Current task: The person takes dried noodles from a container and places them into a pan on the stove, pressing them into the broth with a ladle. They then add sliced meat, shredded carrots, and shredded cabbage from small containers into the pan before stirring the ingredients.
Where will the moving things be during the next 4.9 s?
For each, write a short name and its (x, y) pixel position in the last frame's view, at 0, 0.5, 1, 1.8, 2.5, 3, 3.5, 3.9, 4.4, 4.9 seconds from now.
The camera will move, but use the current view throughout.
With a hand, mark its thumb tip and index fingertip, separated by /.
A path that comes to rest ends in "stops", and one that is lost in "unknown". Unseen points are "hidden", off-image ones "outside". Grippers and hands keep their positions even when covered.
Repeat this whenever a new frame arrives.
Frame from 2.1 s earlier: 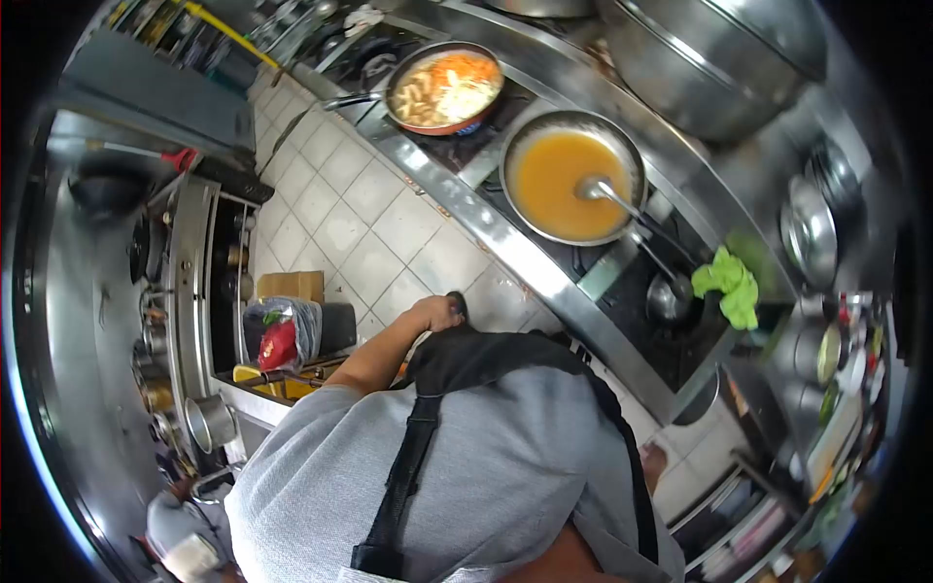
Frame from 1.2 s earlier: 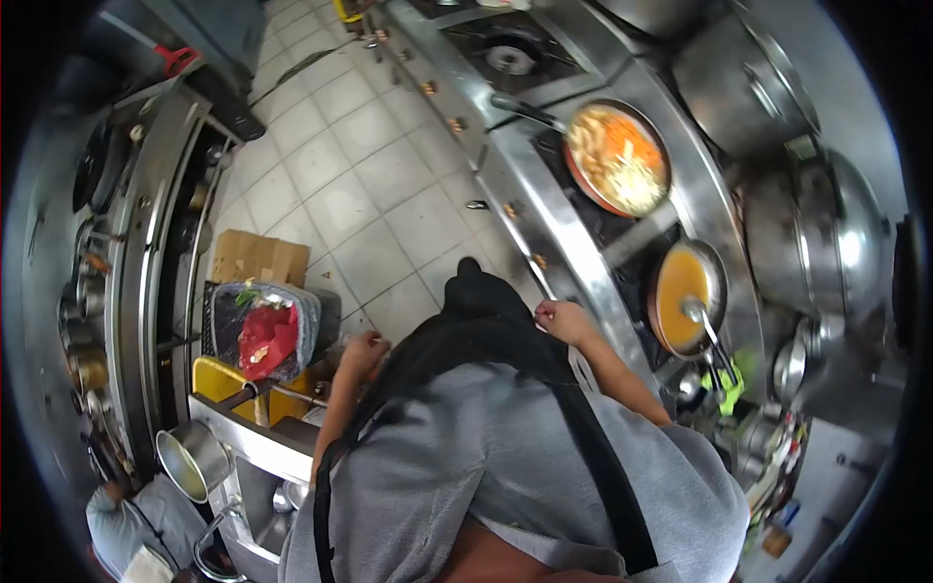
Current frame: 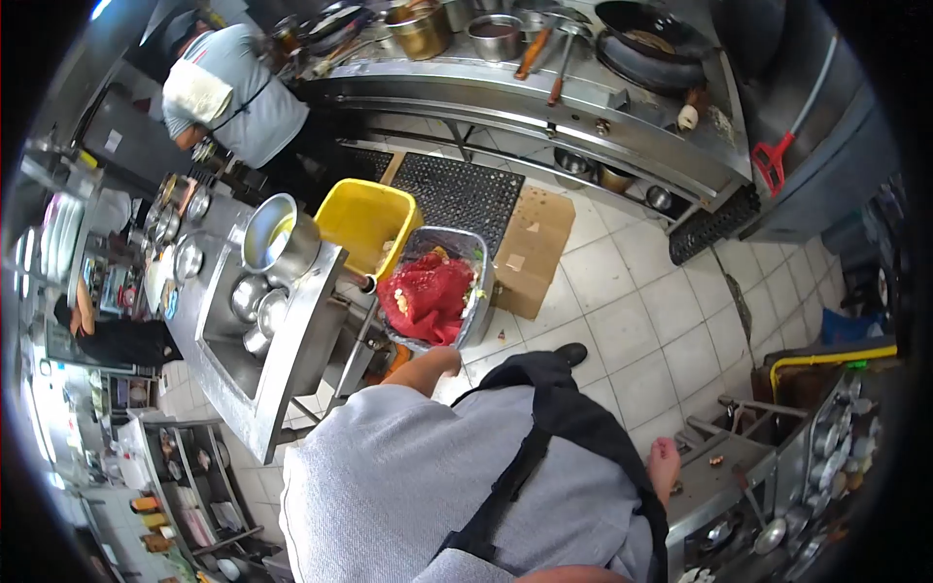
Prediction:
wooden chopsticks: hidden hidden (840, 407) (802, 450) (744, 497) outside outside outside outside outside
left hand: (443, 375)/(447, 373) (637, 282)/(632, 281) (764, 359)/(763, 353) (827, 398)/(826, 399) (766, 501)/(761, 503) (628, 579)/outside (618, 560)/(615, 563) outside (552, 567)/(556, 570) (543, 566)/(550, 569)
right hand: (657, 442)/(660, 439) (633, 476)/(631, 478) (655, 484)/(649, 484) (675, 446)/(665, 444) (757, 513)/(757, 508) outside outside outside outside outside

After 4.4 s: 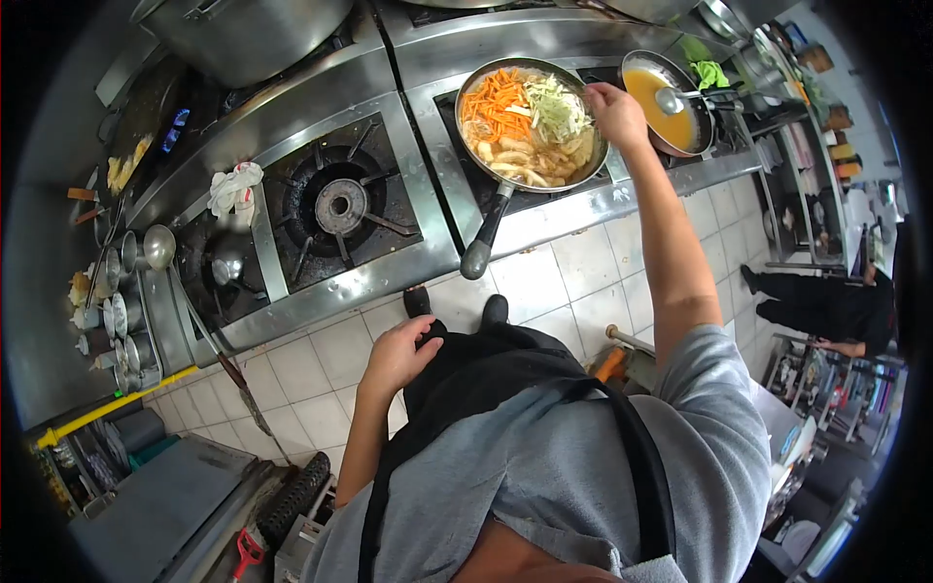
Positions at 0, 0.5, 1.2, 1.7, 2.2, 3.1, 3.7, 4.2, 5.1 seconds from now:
wooden chopsticks: (573, 90) (530, 84) (523, 118) (510, 98) (557, 107) (574, 128) (581, 102) (500, 90) (532, 91)
left hand: (439, 344)/(431, 318) (452, 349)/(440, 325) (458, 359)/(446, 335) (458, 360)/(445, 337) (455, 363)/(443, 339) (463, 362)/(451, 339) (467, 360)/(457, 339) (459, 369)/(447, 345) (459, 365)/(447, 342)
right hand: (588, 90)/(589, 89) (548, 80)/(544, 75) (547, 89)/(538, 94) (536, 75)/(529, 76) (573, 69)/(569, 72) (593, 107)/(586, 105) (600, 85)/(595, 82) (515, 84)/(513, 80) (552, 80)/(549, 80)

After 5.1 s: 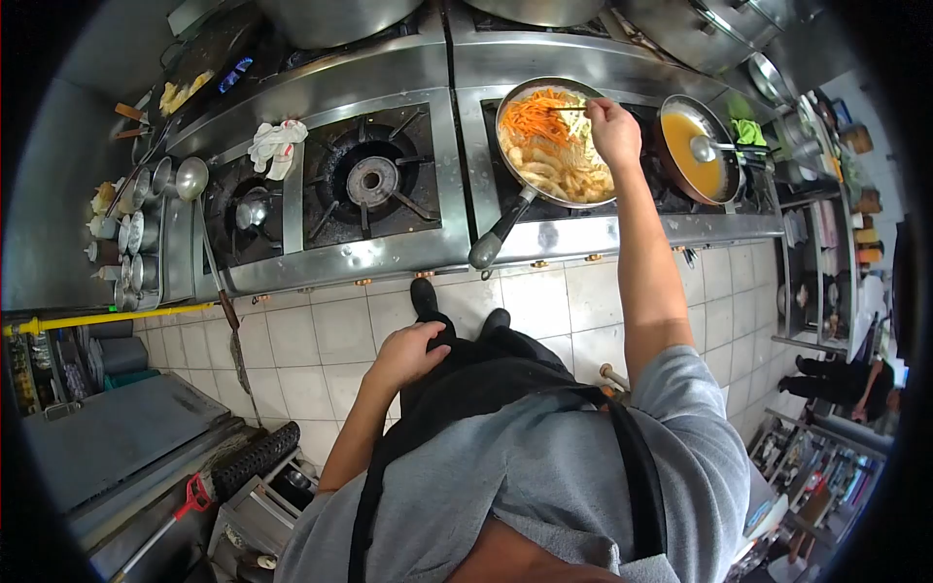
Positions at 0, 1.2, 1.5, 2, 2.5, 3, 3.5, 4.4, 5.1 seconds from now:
wooden chopsticks: (570, 108) (328, 191) (192, 278) hidden hidden hidden hidden hidden hidden
left hand: (447, 351)/(441, 327) (329, 270)/(351, 259) (186, 277)/(199, 279) (148, 297)/(156, 306) (284, 365)/(287, 357) (360, 349)/(354, 342) (554, 406)/(555, 389) (601, 239)/(598, 221) (591, 246)/(588, 237)
right hand: (591, 102)/(589, 102) (387, 216)/(376, 201) (212, 313)/(198, 286) (247, 312)/(247, 298) (305, 333)/(310, 318) (485, 492)/(496, 486) (638, 518)/(652, 518) (672, 451)/(693, 461) (679, 448)/(702, 464)

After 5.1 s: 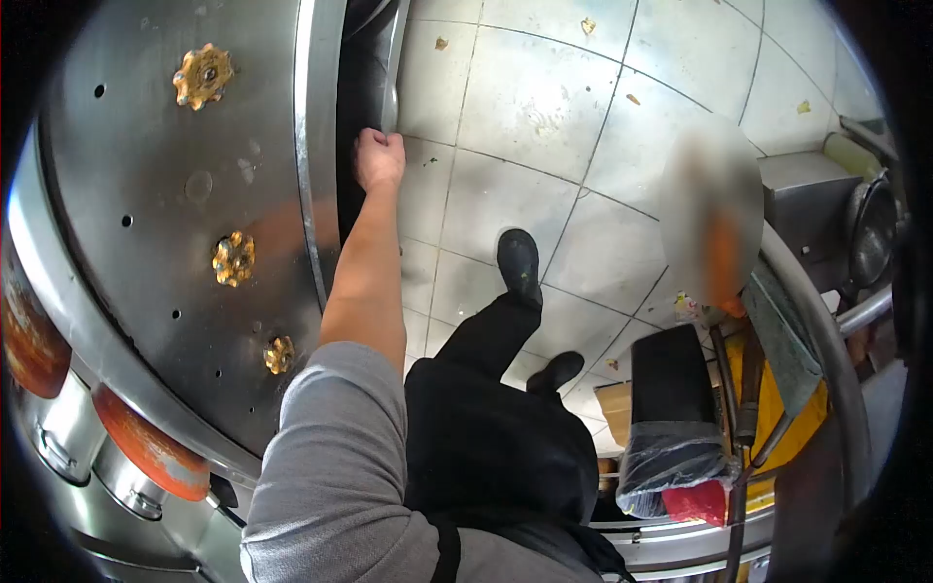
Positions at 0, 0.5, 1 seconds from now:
glass lid with black knob: (367, 99) (362, 115) (468, 190)
left hand: (391, 134)/(374, 135) (356, 108)/(323, 124) (448, 193)/(430, 196)

